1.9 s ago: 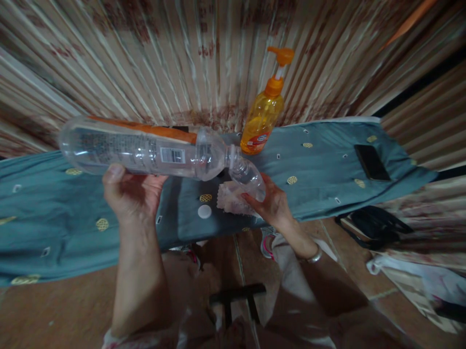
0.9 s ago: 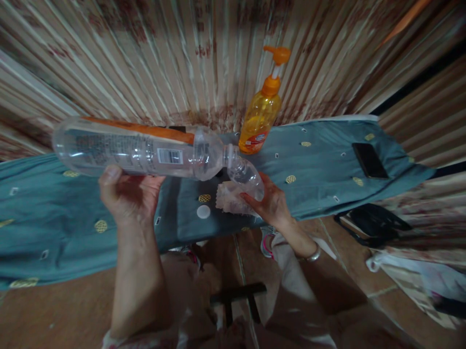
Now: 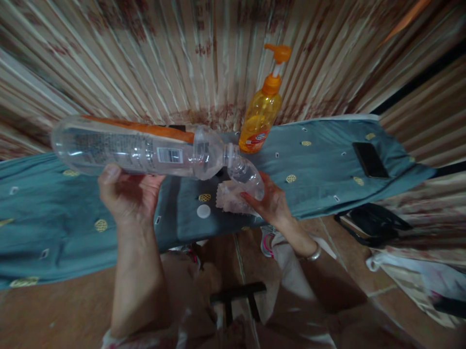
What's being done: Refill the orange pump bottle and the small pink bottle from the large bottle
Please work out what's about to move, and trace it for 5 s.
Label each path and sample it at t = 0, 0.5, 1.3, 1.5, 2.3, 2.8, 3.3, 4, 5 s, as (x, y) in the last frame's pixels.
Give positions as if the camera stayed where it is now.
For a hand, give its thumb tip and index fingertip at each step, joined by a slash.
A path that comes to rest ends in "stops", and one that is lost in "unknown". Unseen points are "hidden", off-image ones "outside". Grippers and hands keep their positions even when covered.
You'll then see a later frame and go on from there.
left hand: (122, 164)/(111, 137) (123, 164)/(105, 135) (124, 163)/(123, 150) (126, 163)/(128, 154) (123, 166)/(113, 135) (123, 166)/(110, 135) (122, 165)/(112, 136) (123, 165)/(117, 136) (123, 165)/(116, 137)

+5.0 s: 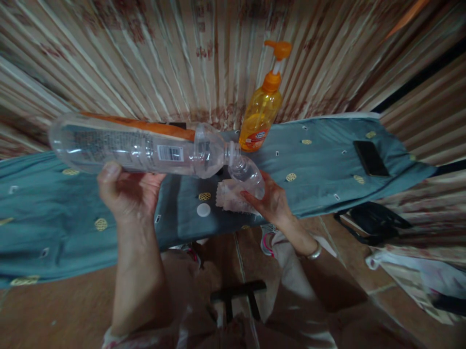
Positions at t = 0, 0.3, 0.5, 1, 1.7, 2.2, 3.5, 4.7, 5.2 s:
left hand: (123, 163)/(115, 135) (122, 163)/(115, 136) (122, 163)/(115, 140) (126, 164)/(119, 158) (122, 161)/(116, 153) (121, 158)/(114, 151) (125, 158)/(119, 149) (123, 160)/(117, 154) (122, 160)/(116, 153)

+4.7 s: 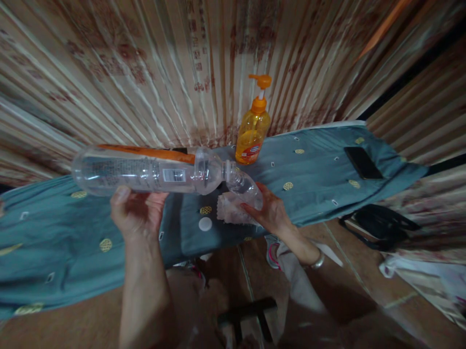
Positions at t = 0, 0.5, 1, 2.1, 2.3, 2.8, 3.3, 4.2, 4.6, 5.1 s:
left hand: (132, 184)/(127, 178) (132, 184)/(126, 177) (131, 184)/(124, 175) (134, 183)/(129, 177) (131, 183)/(128, 176) (132, 184)/(129, 179) (132, 183)/(126, 169) (130, 184)/(122, 165) stops

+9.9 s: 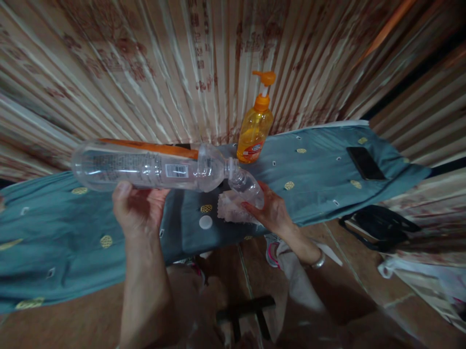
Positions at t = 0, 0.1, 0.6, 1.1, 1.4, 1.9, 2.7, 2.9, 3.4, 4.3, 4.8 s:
large clear bottle with orange label: (152, 166) (153, 165) (152, 165) (152, 166) (152, 166) (152, 165) (152, 165) (152, 166) (153, 165) (166, 166) (165, 166)
left hand: (132, 178)/(127, 161) (131, 178)/(128, 162) (132, 178)/(130, 169) (131, 179)/(129, 163) (133, 177)/(129, 161) (132, 179)/(129, 163) (131, 179)/(126, 160) (131, 178)/(127, 159) (133, 177)/(129, 159) (144, 174)/(149, 174) (137, 173)/(147, 173)

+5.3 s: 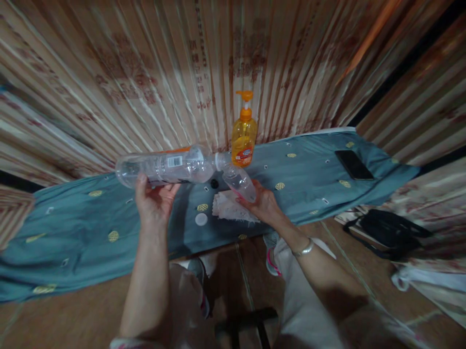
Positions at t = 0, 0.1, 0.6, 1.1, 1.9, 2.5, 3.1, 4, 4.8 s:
left hand: (145, 172)/(151, 176) (144, 172)/(149, 175) (146, 178)/(152, 184) (145, 177)/(147, 182) (141, 178)/(143, 179) (141, 175)/(145, 178) (143, 175)/(144, 176) (142, 175)/(142, 178) (142, 178)/(139, 177)

